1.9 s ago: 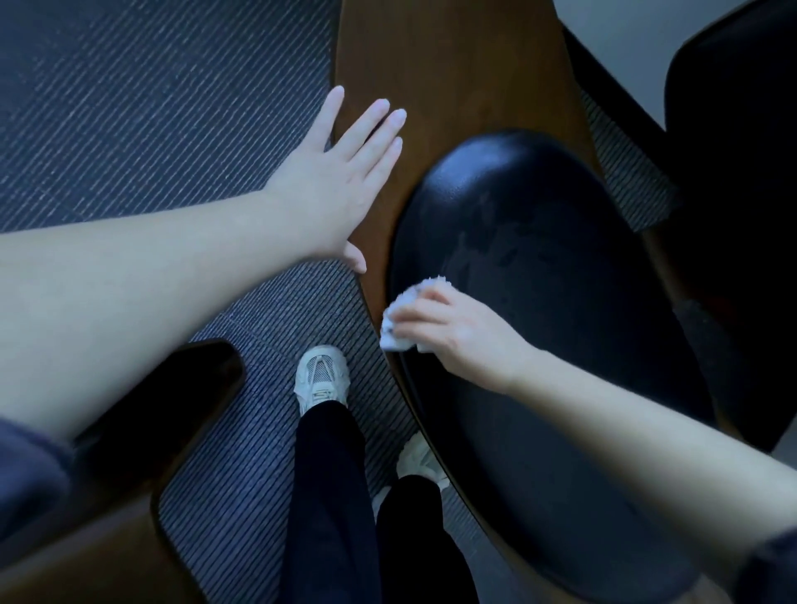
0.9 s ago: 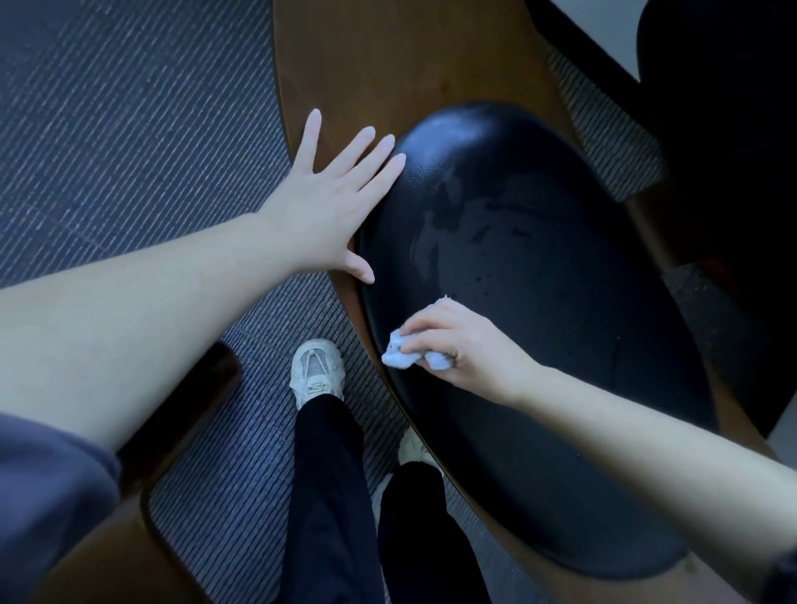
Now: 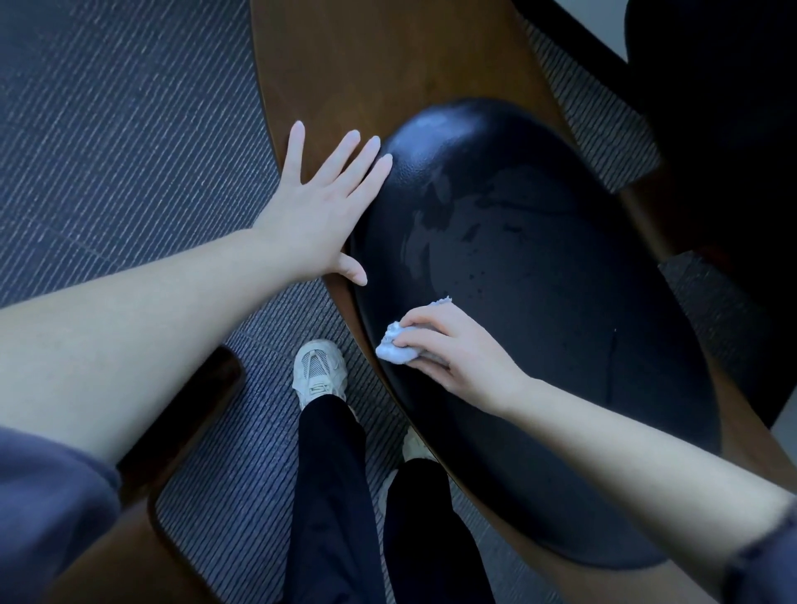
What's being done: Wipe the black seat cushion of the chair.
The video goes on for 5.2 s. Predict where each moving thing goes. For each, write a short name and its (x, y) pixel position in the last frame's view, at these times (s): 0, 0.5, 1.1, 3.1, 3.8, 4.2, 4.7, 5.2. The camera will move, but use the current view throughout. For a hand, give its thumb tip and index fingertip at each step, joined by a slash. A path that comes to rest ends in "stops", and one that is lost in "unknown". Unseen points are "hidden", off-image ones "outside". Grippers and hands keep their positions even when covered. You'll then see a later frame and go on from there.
pale blue cleaning cloth: (405, 340) (393, 293) (414, 313) (523, 149) (557, 172) (575, 162) (594, 169) (577, 149)
left hand: (367, 277)/(378, 149) (367, 277)/(379, 151) (366, 278)/(380, 150) (402, 203)/(474, 84) (466, 219)/(523, 111) stops
right hand: (410, 349)/(404, 339) (403, 298)/(389, 293) (429, 327)/(417, 309) (533, 170)/(528, 156) (562, 190)/(557, 179) (588, 181)/(580, 172) (605, 191)/(591, 176) (594, 157)/(578, 148)

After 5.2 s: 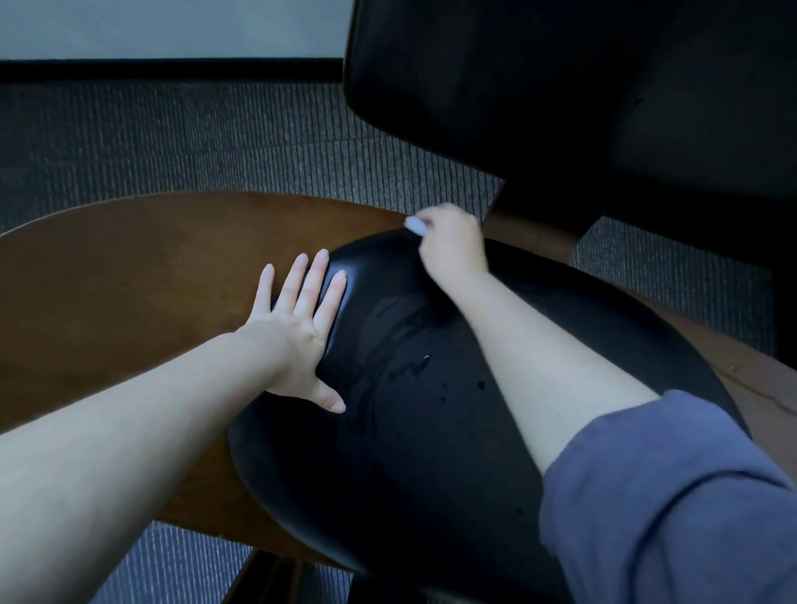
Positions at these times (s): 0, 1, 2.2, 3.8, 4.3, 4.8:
pale blue cleaning cloth: (417, 225) (394, 266) (341, 348) (467, 557) (402, 567) (362, 566)
left hand: (354, 401)/(331, 266) (345, 400)/(338, 267) (289, 431)/(263, 325) unknown
right hand: (435, 225)/(418, 221) (406, 281)/(389, 276) (348, 359)/(335, 349) (493, 576)/(458, 591) (407, 570)/(420, 600) (379, 588)/(398, 585)

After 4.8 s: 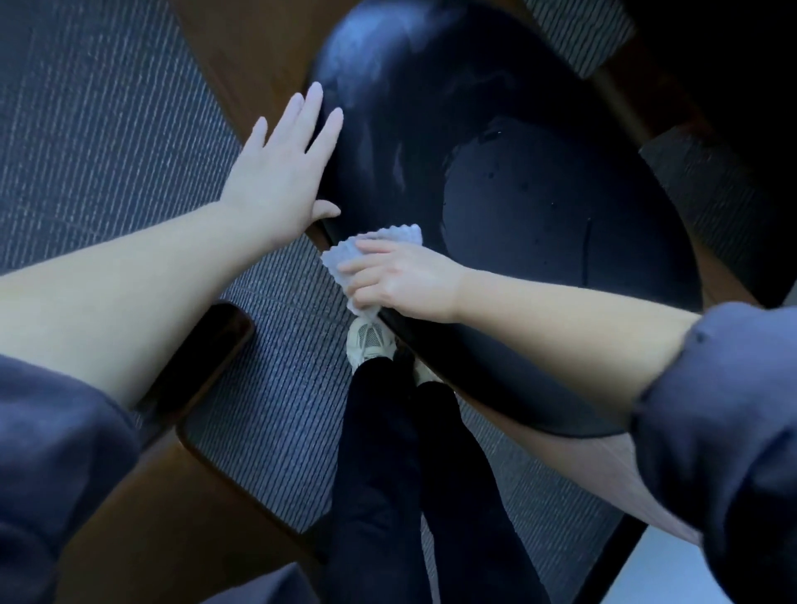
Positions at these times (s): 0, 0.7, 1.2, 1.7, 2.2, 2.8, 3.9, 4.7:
pale blue cleaning cloth: (362, 262) (470, 360) (462, 303) (441, 255) (437, 217) (499, 82) (481, 128) (553, 136)
left hand: (334, 205)/(329, 105) (359, 224)/(335, 133) (373, 235)/(336, 136) (374, 234)/(338, 133) (383, 237)/(370, 98) (401, 214)/(397, 68) (408, 209)/(397, 57) (406, 209)/(392, 58)
right hand: (373, 278)/(380, 299) (486, 383)/(482, 401) (481, 320)/(444, 330) (461, 271)/(431, 277) (453, 247)/(419, 237) (496, 122)/(479, 80) (490, 152)/(461, 135) (565, 166)/(541, 143)

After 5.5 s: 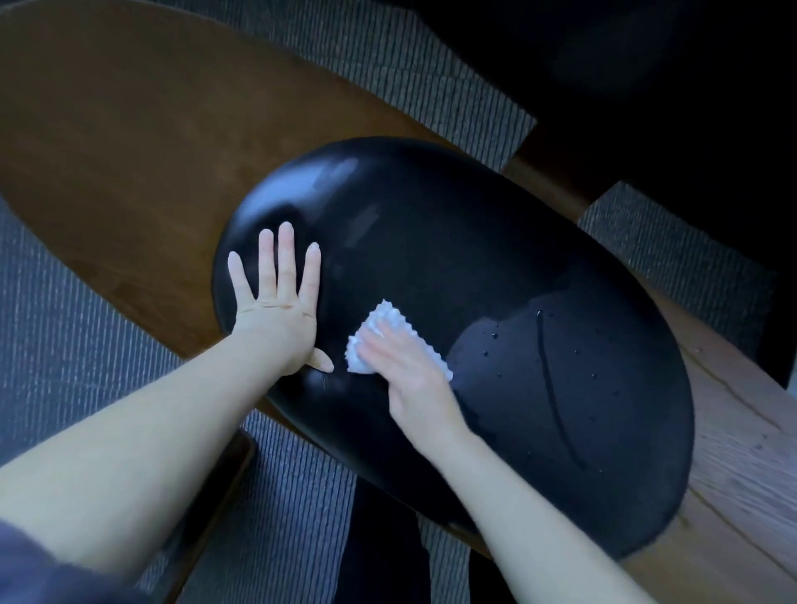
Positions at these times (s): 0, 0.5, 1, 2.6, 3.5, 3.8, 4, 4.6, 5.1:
pale blue cleaning cloth: (387, 339) (411, 336) (440, 328) (416, 331) (489, 532) (428, 505) (488, 513) (278, 374) (264, 320)
left hand: (346, 355)/(287, 234) (350, 358)/(295, 237) (343, 366)/(305, 240) (294, 315)/(274, 240) (357, 417)/(308, 365) (361, 431)/(317, 380) (351, 434)/(292, 389) (258, 396)/(211, 357) (265, 398)/(220, 355)
right hand: (400, 351)/(378, 353) (407, 351)/(395, 347) (434, 366)/(418, 335) (401, 360)/(380, 352) (493, 556)/(486, 548) (438, 538)/(439, 530) (512, 519)/(482, 535) (296, 376)/(274, 389) (278, 338)/(263, 324)

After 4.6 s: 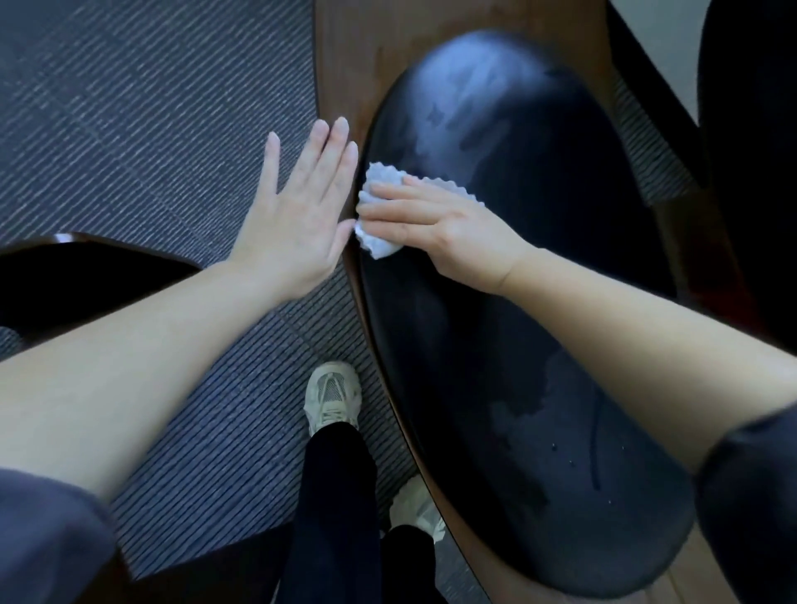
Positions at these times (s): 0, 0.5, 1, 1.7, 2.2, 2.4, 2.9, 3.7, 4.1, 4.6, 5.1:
pale blue cleaning cloth: (391, 205) (439, 136) (459, 376) (466, 479) (494, 460) (493, 422) (513, 406) (553, 337) (540, 325) (642, 318) (666, 397)
left hand: (349, 214)/(343, 139) (354, 221)/(354, 144) (433, 325)/(440, 252) (462, 381)/(456, 295) (457, 378)/(459, 294) (461, 380)/(456, 296) (459, 381)/(456, 298) (497, 323)/(494, 243) (495, 321)/(494, 242) (493, 324)/(489, 245) (676, 356)/(635, 347)
right hand: (409, 219)/(371, 219) (446, 158)/(422, 145) (469, 395)/(439, 397) (476, 506)/(454, 511) (493, 475)/(470, 473) (517, 449)/(476, 437) (541, 433)/(501, 420) (562, 357)/(526, 343) (551, 351)/(519, 335) (648, 346)/(627, 327) (685, 392)/(652, 370)

